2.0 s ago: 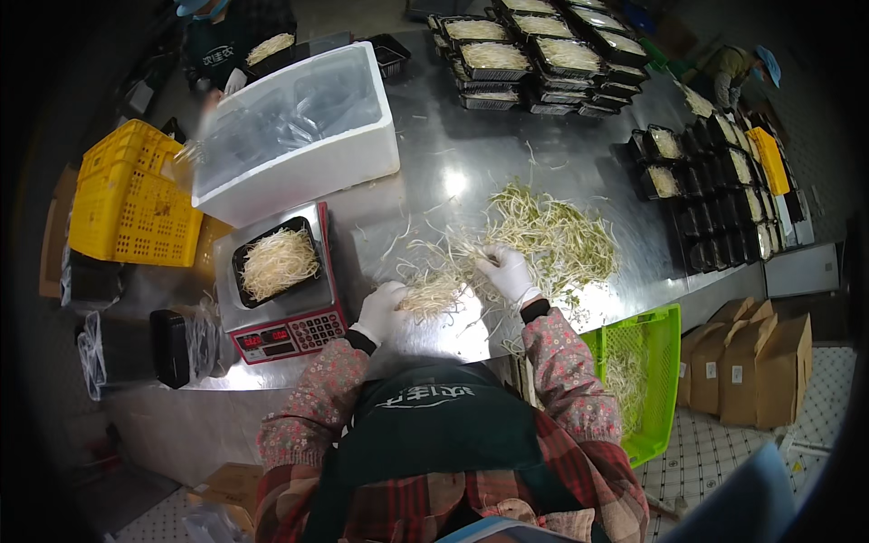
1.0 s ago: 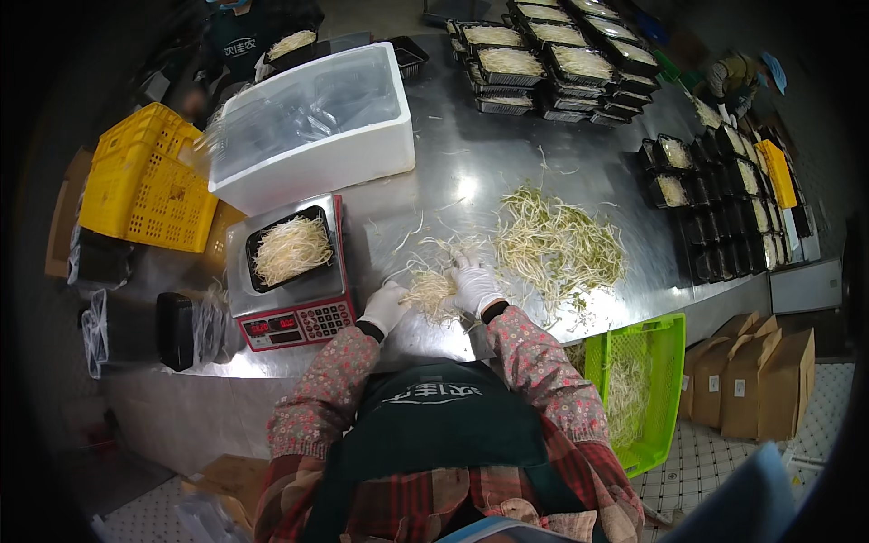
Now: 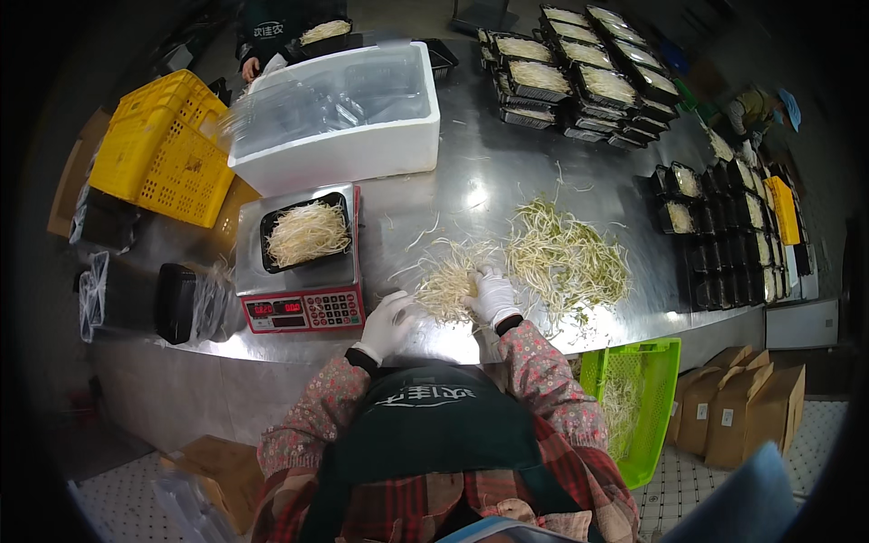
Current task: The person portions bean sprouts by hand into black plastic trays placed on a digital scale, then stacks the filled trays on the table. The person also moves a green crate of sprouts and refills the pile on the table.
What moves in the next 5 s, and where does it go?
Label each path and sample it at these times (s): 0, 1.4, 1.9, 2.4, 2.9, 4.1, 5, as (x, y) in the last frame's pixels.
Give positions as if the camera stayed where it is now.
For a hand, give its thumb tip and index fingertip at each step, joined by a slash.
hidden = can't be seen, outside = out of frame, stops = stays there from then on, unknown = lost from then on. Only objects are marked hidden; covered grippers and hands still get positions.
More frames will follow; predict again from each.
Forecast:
black plastic tray: (306, 232) (306, 232) (306, 232) (306, 232) (311, 237) (289, 257) (300, 250)
handful of pale bean sprouts: (452, 282) (362, 192) (307, 229) (295, 235) (311, 234) hidden hidden
left hand: (411, 320)/(411, 300) (261, 290)/(261, 276) (223, 302)/(218, 286) (283, 232)/(262, 208) (289, 235)/(279, 210) (296, 258)/(294, 237) (304, 247)/(303, 227)
right hand: (465, 300)/(475, 278) (373, 203)/(374, 185) (352, 203)/(349, 178) (309, 236)/(303, 204) (330, 205)/(328, 189) (508, 242)/(516, 233) (448, 273)/(465, 241)

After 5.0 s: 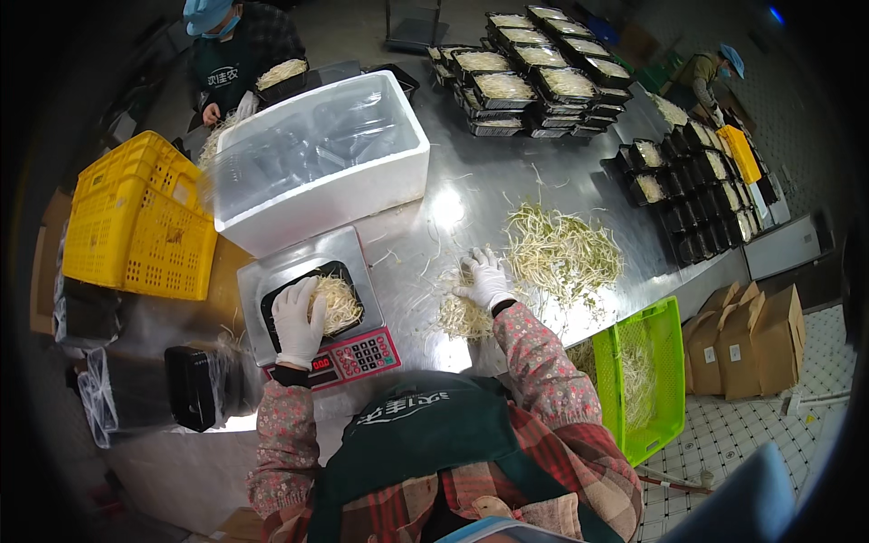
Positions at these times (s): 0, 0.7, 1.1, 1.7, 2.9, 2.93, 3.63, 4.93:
clear plastic lid: hidden hidden hidden hidden (349, 127) (349, 127) (332, 135) (252, 304)
handful of pale bean sprouts: (468, 293) (443, 246) (302, 296) hidden hidden hidden hidden hidden
left hand: (322, 300)/(315, 280) (289, 307)/(278, 287) (265, 316)/(258, 290) (309, 311)/(296, 283) (345, 304)/(313, 268) (345, 304)/(311, 267) (242, 312)/(237, 296) (238, 310)/(242, 295)
right hand: (459, 293)/(466, 259) (441, 248)/(443, 243) (308, 292)/(302, 279) (326, 309)/(311, 282) (344, 170)/(347, 118) (345, 168)/(348, 125) (351, 141)/(354, 134) (322, 300)/(315, 259)

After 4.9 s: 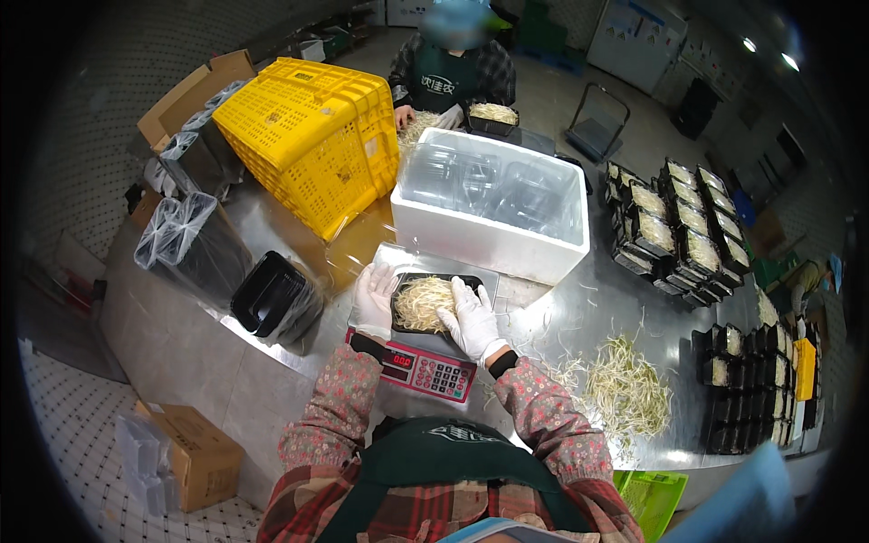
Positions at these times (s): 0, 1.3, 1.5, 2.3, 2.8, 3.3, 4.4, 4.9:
black plastic tray: (433, 304) (437, 307) (438, 307) (436, 307) (437, 299) (436, 296) (437, 296) (567, 344)
clear plastic lid: (379, 276) (437, 304) (438, 304) (436, 304) (437, 297) (435, 292) (437, 294) (569, 344)
black plastic tray: (267, 293) (267, 293) (267, 293) (267, 293) (267, 293) (267, 293) (255, 274) (396, 295)
left hand: (363, 270)/(372, 262) (402, 280)/(400, 274) (402, 277)/(399, 275) (390, 303)/(387, 304) (397, 315)/(397, 322) (434, 330)/(448, 339) (273, 292)/(267, 295) (388, 310)/(385, 293)
right hand: (442, 312)/(457, 279) (478, 289)/(480, 285) (479, 290)/(481, 285) (477, 306)/(482, 305) (475, 326)/(484, 330) (392, 290)/(407, 261) (447, 276)/(450, 263) (584, 353)/(577, 352)

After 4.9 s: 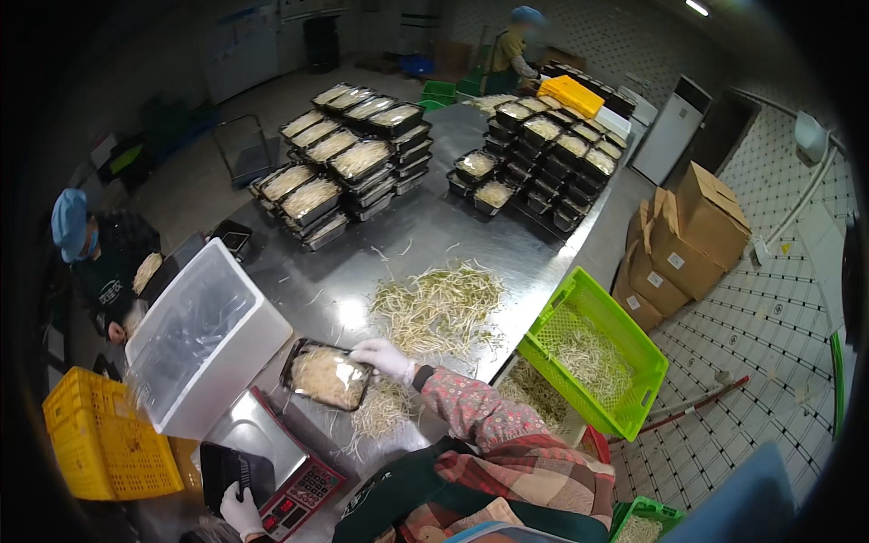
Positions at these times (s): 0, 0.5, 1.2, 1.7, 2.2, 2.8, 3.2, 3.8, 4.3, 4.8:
black plastic tray: (327, 375) (493, 221) (491, 184) stops
clear plastic lid: (327, 373) (494, 216) (492, 181) stops
black plastic tray: (236, 478) (231, 473) (231, 480) (231, 480) (231, 480) (231, 480) (233, 484) (291, 440) (243, 460) (243, 460)
handful of pale bean sprouts: (380, 411) (380, 411) (380, 411) (380, 411) (373, 405) (375, 410) (369, 389) (291, 444) (246, 460) (246, 460)
left hand: (244, 493)/(230, 486) (266, 434)/(262, 424) (366, 437)/(332, 421) (392, 454)/(342, 430) (366, 441)/(360, 433) (277, 493)/(242, 490) (252, 515)/(240, 515) (302, 481)/(290, 483) (262, 510)/(241, 503) (359, 463)/(329, 436)
right hand: (352, 355)/(350, 359) (504, 230)/(506, 232) (490, 228)/(493, 225) (422, 399)/(402, 354) (395, 392)/(390, 386) (400, 421)/(362, 388) (378, 386)/(371, 379) (324, 409)/(302, 394) (283, 417)/(274, 394) (412, 370)/(412, 342)

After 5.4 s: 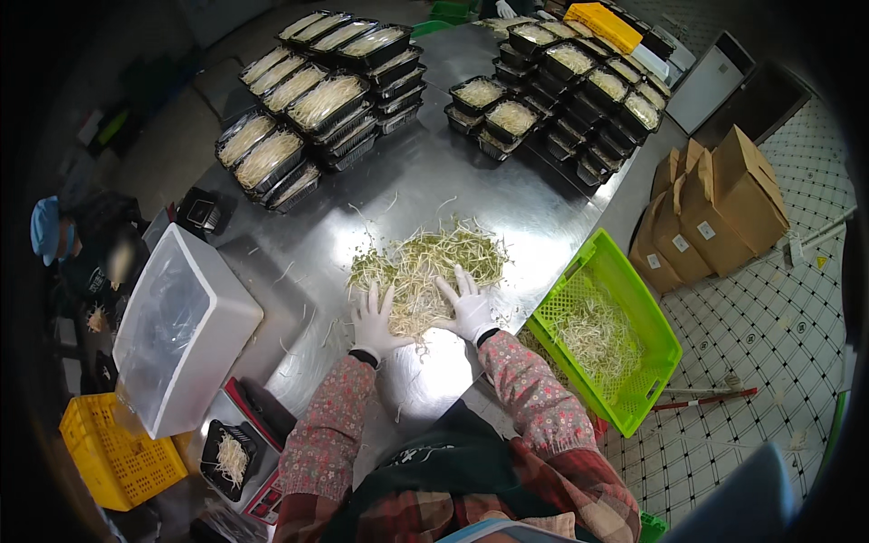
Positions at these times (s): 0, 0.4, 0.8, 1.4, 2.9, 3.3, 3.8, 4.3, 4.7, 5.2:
black plastic tray: (230, 460) (230, 460) (230, 460) (230, 460) (230, 460) (230, 460) (241, 441) (244, 451) (244, 464) (236, 470)
handful of pale bean sprouts: (418, 307) (412, 300) (397, 319) (409, 318) (385, 371) (381, 354) (258, 388) (245, 454) (249, 473) (241, 472)
left hand: (411, 338)/(391, 294) (402, 311)/(400, 297) (393, 358)/(359, 320) (405, 347)/(388, 308) (319, 461)/(302, 451) (248, 489)/(214, 494) (260, 476)/(251, 476) (265, 482)/(252, 483) (251, 485)/(241, 479) (234, 497)/(232, 492)
right hand: (439, 322)/(443, 280) (422, 309)/(417, 297) (429, 301)/(431, 265) (431, 335)/(416, 300) (409, 381)/(385, 337) (395, 362)/(390, 345) (260, 408)/(244, 388) (230, 429)/(213, 412) (244, 471)/(234, 465) (240, 430)/(233, 424)

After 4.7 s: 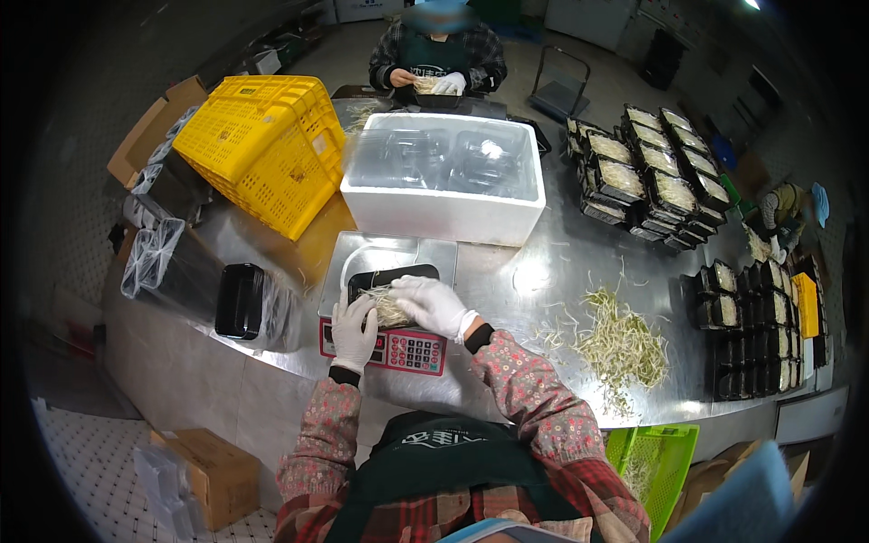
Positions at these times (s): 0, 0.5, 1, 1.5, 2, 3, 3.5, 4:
black plastic tray: (392, 296) (365, 290) (382, 284) stops
handful of pale bean sprouts: (387, 305) (367, 295) (392, 286) stops
pile of greenish bean sprouts: (621, 343) (621, 343) (621, 343) (621, 343) (605, 337) (586, 464) stops
left hand: (371, 312)/(370, 300) (336, 300)/(339, 295) (457, 337)/(461, 299) (540, 429)/(556, 382) (599, 360)/(601, 311) (543, 292)/(515, 258) (627, 354)/(628, 323) (604, 303)/(588, 271)
right hand: (404, 300)/(397, 288) (413, 276)/(413, 266) (506, 327)/(512, 307) (596, 353)/(613, 336) (615, 330)/(627, 314) (657, 345)/(681, 340) (627, 339)/(627, 329) (621, 530)/(630, 525)

